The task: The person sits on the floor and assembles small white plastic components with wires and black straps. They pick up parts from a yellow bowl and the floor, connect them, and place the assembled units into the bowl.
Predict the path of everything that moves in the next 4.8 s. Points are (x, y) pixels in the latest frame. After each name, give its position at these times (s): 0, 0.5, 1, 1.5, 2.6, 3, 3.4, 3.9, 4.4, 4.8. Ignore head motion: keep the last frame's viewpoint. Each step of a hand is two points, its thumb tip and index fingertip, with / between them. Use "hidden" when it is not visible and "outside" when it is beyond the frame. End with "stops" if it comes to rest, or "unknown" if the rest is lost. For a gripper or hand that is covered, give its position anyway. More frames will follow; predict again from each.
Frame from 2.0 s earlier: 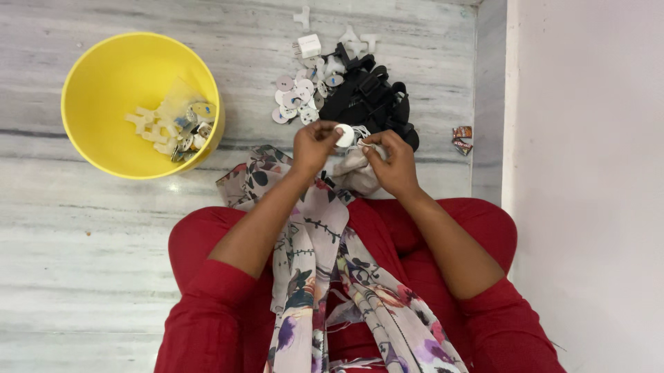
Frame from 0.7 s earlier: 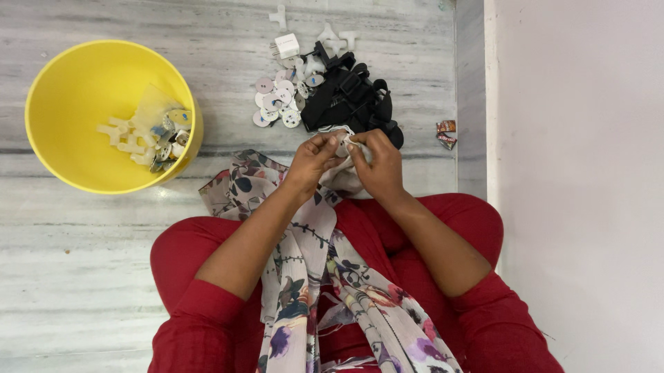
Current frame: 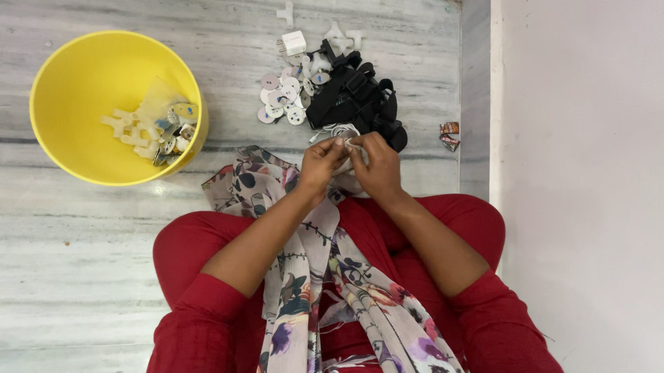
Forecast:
beige cloth: (349, 178) (358, 177) (349, 178) (346, 176) (353, 166) (361, 171) (352, 173) (344, 172) (345, 177) (346, 178)
small white round disc: (347, 145) (347, 152) (168, 91) (191, 112) stops
small white round disc: hidden hidden hidden hidden (314, 117) (351, 143) (342, 147) (338, 146) (344, 147) (345, 149)
left hand: (340, 139)/(350, 141) (346, 147)/(344, 143) (165, 86)/(162, 82) (291, 109)/(286, 85) (308, 116)/(309, 118) (343, 151)/(345, 147) (334, 142)/(341, 138) (334, 144)/(342, 138) (338, 143)/(348, 152) (337, 145)/(348, 154)
right hand: (351, 148)/(354, 143) (348, 156)/(345, 150) (345, 164)/(344, 159) (342, 165)/(343, 162) (356, 152)/(372, 130) (355, 145)/(360, 135) (348, 155)/(351, 149) stops

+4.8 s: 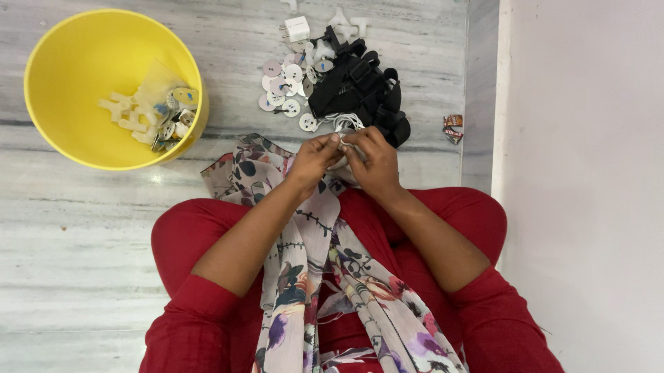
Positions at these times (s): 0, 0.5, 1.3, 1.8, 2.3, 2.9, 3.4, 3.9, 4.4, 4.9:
small white round disc: (343, 139) (346, 141) (278, 94) (234, 94) (188, 94) stops
small white round disc with blue part: (308, 122) (308, 122) (308, 122) (308, 122) (308, 122) (311, 126) (334, 139) (342, 151) (344, 148) (342, 132)
left hand: (335, 135)/(346, 145) (340, 139)/(346, 137) (266, 101)/(273, 88) (176, 98)/(169, 88) (309, 140)/(308, 111) (318, 127)/(314, 107) (323, 130)/(336, 137) (339, 137)/(344, 144) (338, 137)/(343, 142) (332, 132)/(342, 130)
right hand: (346, 147)/(346, 138) (352, 144)/(353, 137) (336, 169)/(340, 170) (338, 177)/(343, 171) (333, 182)/(339, 176) (341, 156)/(344, 152) (339, 153)/(339, 143) (355, 147)/(353, 140) (351, 143)/(351, 137) (346, 150)/(345, 144)

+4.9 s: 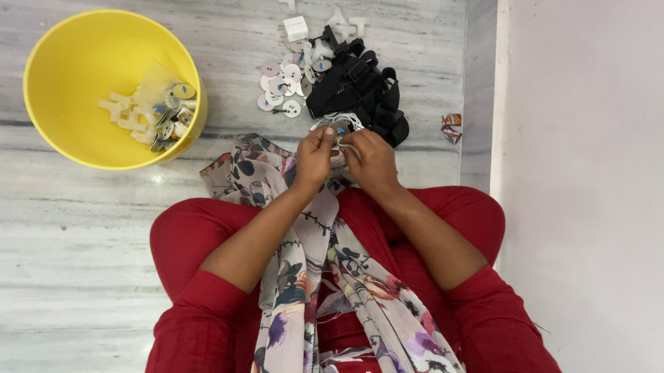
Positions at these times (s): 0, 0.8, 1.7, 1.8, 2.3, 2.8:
beige cloth: (341, 162) (347, 168) (349, 167) (347, 165) (356, 163) (348, 165)

